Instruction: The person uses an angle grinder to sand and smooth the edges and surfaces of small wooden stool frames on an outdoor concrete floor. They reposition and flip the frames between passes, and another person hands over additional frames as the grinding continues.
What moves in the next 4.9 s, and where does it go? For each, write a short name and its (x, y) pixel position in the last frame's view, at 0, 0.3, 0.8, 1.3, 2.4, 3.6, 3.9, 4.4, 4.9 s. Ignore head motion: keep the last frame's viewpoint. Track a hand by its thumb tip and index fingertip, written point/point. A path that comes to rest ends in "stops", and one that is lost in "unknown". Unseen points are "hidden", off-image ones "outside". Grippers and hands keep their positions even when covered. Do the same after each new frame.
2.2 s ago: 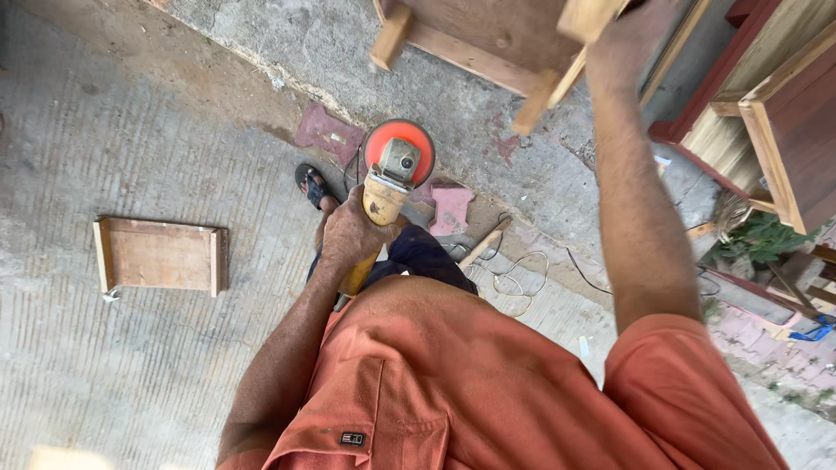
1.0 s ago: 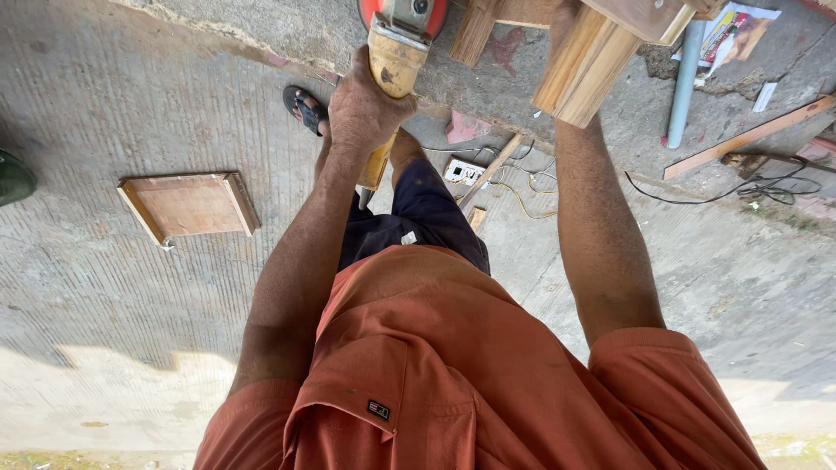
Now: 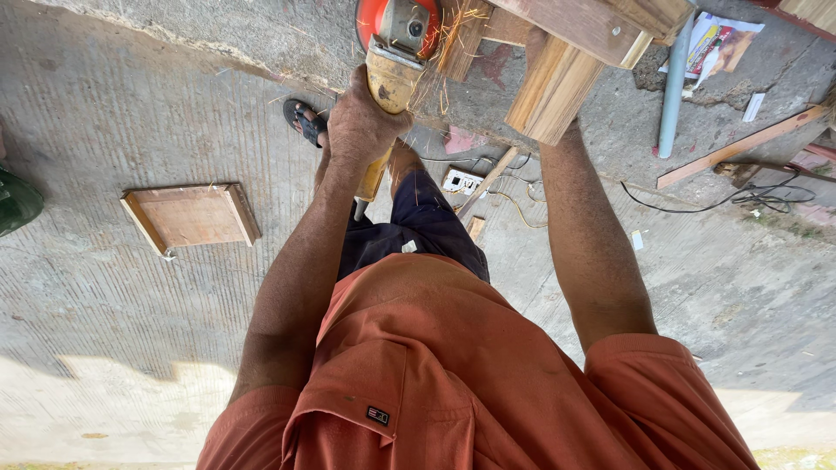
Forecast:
yellow angle grinder with orange disc: (393, 77) (395, 74) (392, 75) (383, 82) (340, 128) (307, 182) (310, 149) (357, 71) (362, 66)
wooden stool frame with plywood top and short legs: (562, 23) (558, 18) (551, 15) (538, 13) outside outside outside (549, 12) (547, 7)
left hand: (409, 120)/(373, 76) (412, 115)/(372, 72) (407, 115)/(375, 70) (401, 121)/(362, 77) (368, 163)/(320, 126) (329, 214)/(288, 176) (331, 184)/(289, 143) (375, 114)/(334, 62) (382, 106)/(342, 57)
right hand: (538, 29)/outside (533, 33)/(571, 1) (527, 38)/(569, 3) (520, 42)/(568, 4) (478, 122)/outside outside outside (592, 9)/outside (572, 16)/outside

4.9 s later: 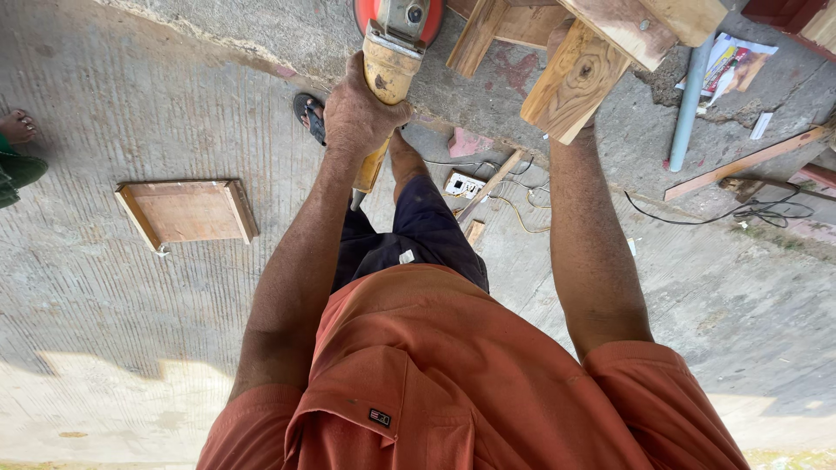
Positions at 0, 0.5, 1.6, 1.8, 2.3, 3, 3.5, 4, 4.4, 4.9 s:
yellow angle grinder with orange disc: (391, 69) (392, 64) (385, 63) (392, 59) (386, 52) (343, 113) (365, 42) (362, 27) (360, 28) (357, 23)
wooden stool frame with plywood top and short legs: (575, 21) (571, 12) (552, 6) (547, 8) (540, 4) outside outside outside outside outside
left hand: (408, 109)/(371, 60) (410, 107)/(375, 61) (404, 107)/(368, 62) (410, 106)/(372, 59) (406, 98)/(365, 51) (370, 148)/(323, 112) (392, 88)/(341, 45) (392, 70)/(343, 32) (394, 68)/(341, 30) (391, 62)/(339, 27)
right hand: (599, 31)/(586, 11) (589, 32)/(581, 12) (561, 33)/(582, 11) (555, 35)/(580, 12) (544, 35)/(577, 11) (636, 74)/outside outside outside outside outside

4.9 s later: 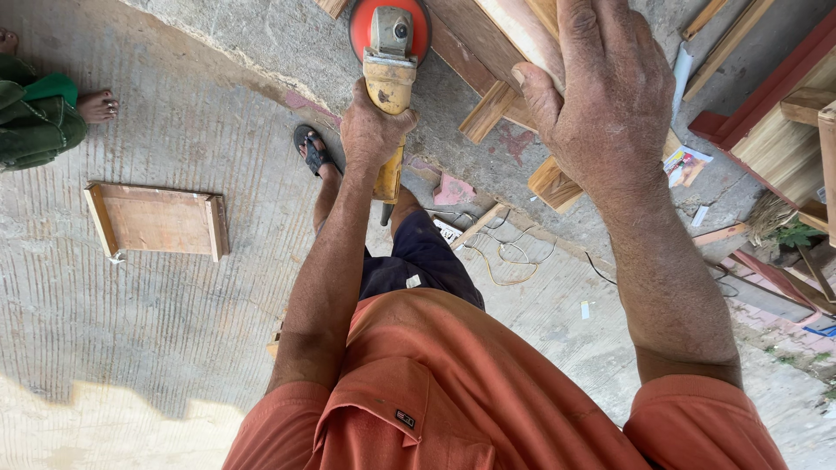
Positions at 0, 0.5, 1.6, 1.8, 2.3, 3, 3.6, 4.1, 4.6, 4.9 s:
yellow angle grinder with orange disc: (389, 82) (386, 81) (386, 80) (387, 80) (388, 79) (388, 78) (365, 153) (342, 181) (351, 211) (352, 213)
wooden stool frame with plywood top and short legs: (494, 39) (494, 37) (492, 28) (491, 26) (489, 23) (486, 20) (482, 6) outside outside (602, 40)
left hand: (413, 119)/(372, 83) (413, 116)/(370, 80) (413, 115)/(373, 83) (412, 116)/(372, 82) (412, 114)/(374, 80) (414, 112)/(372, 76) (385, 182)/(349, 149) (365, 213)/(325, 176) (365, 242)/(334, 197) (365, 246)/(337, 204)
right hand: (530, 84)/outside (522, 81)/outside (522, 83)/outside (521, 81)/outside (521, 78)/outside (521, 77)/outside (529, 45)/outside outside outside (631, 64)/(658, 66)

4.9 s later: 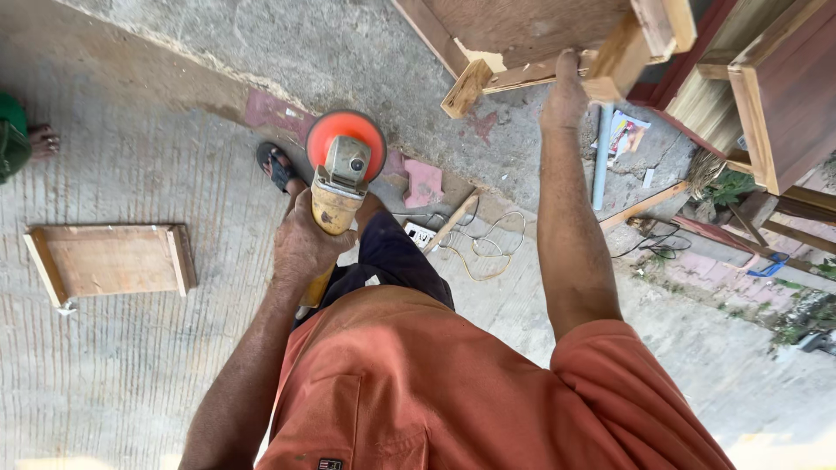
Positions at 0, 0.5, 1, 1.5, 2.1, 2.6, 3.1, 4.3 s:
yellow angle grinder with orange disc: (336, 204) (347, 199) (332, 201) (336, 170) (395, 102) (393, 102) (397, 101) (401, 100)
wooden stool frame with plywood top and short legs: (542, 26) (566, 37) (553, 21) (538, 43) (545, 65) (537, 68) (522, 61) (520, 56)
left hand: (353, 234)/(319, 196) (363, 233)/(327, 185) (351, 234)/(314, 189) (351, 204)/(317, 161) (399, 140)/(375, 99) (399, 139)/(376, 96) (402, 139)/(378, 94) (408, 140)/(381, 98)
right hand: (570, 44)/(591, 47) (580, 78)/(587, 65) (575, 66)/(579, 68) (598, 132)/(681, 67) (602, 67)/(635, 48) (592, 83)/(636, 55) (560, 106)/(615, 72) (556, 102)/(607, 69)

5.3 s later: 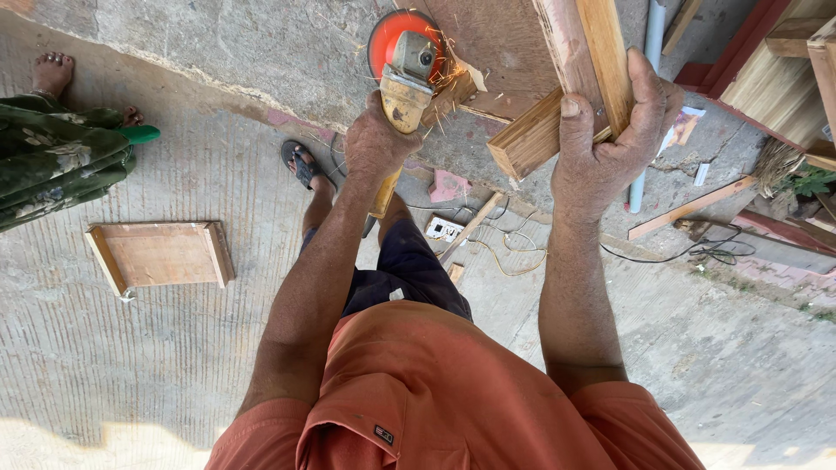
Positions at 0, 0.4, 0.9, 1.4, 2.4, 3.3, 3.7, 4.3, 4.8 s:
yellow angle grinder with orange disc: (405, 101) (406, 99) (399, 100) (408, 104) (343, 140) (348, 180) (349, 174) (317, 184) (279, 208)
wooden stool frame with plywood top and short legs: (512, 50) (509, 44) (511, 41) (507, 40) (564, 18) (609, 0) (597, 11) outside outside
left hand: (416, 143)/(387, 101) (418, 141)/(387, 100) (415, 141)/(379, 98) (421, 144)/(387, 103) (369, 173)/(327, 134) (366, 210)/(329, 170) (368, 207)/(327, 161) (335, 220)/(291, 171) (298, 248)/(258, 203)
right hand: (565, 107)/(631, 65) (565, 105)/(631, 64) (568, 101)/(637, 57) (568, 100)/(638, 57) outside outside outside outside outside

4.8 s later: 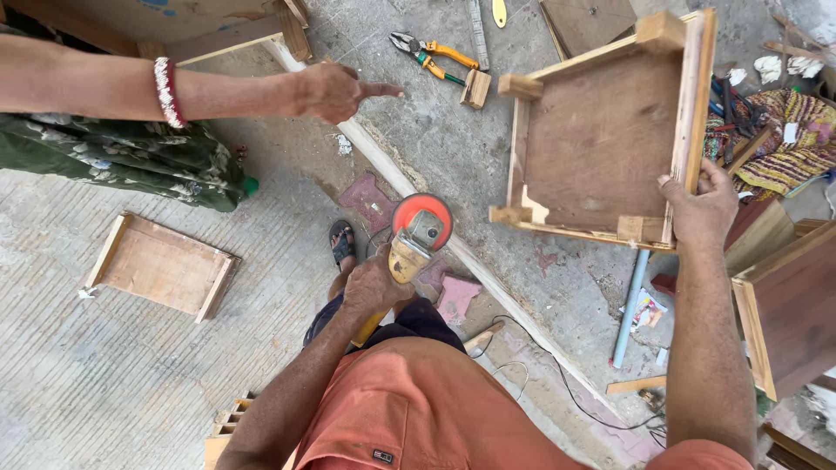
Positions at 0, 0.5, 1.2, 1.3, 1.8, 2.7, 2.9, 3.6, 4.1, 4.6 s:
yellow angle grinder with orange disc: (409, 256) (385, 259) (437, 212) (443, 213) (449, 209) (455, 203) (454, 202) (449, 202) (457, 204) (457, 204)
wooden stool frame with plywood top and short legs: (601, 141) (573, 131) (551, 219) (548, 223) (543, 222) (540, 214) (540, 213) stops
left hand: (410, 288)/(391, 247) (390, 290)/(369, 251) (439, 243)/(422, 204) (444, 242)/(429, 204) (451, 237)/(436, 199) (458, 231)/(443, 198) (457, 230)/(441, 197) (452, 229)/(435, 195) (458, 233)/(442, 200) (457, 233)/(441, 198)
right hand: (662, 182)/(694, 159) (634, 176)/(652, 165) (578, 257)/(625, 229) (563, 263)/(613, 237) (534, 265)/(590, 235) (530, 267)/(583, 234) stops

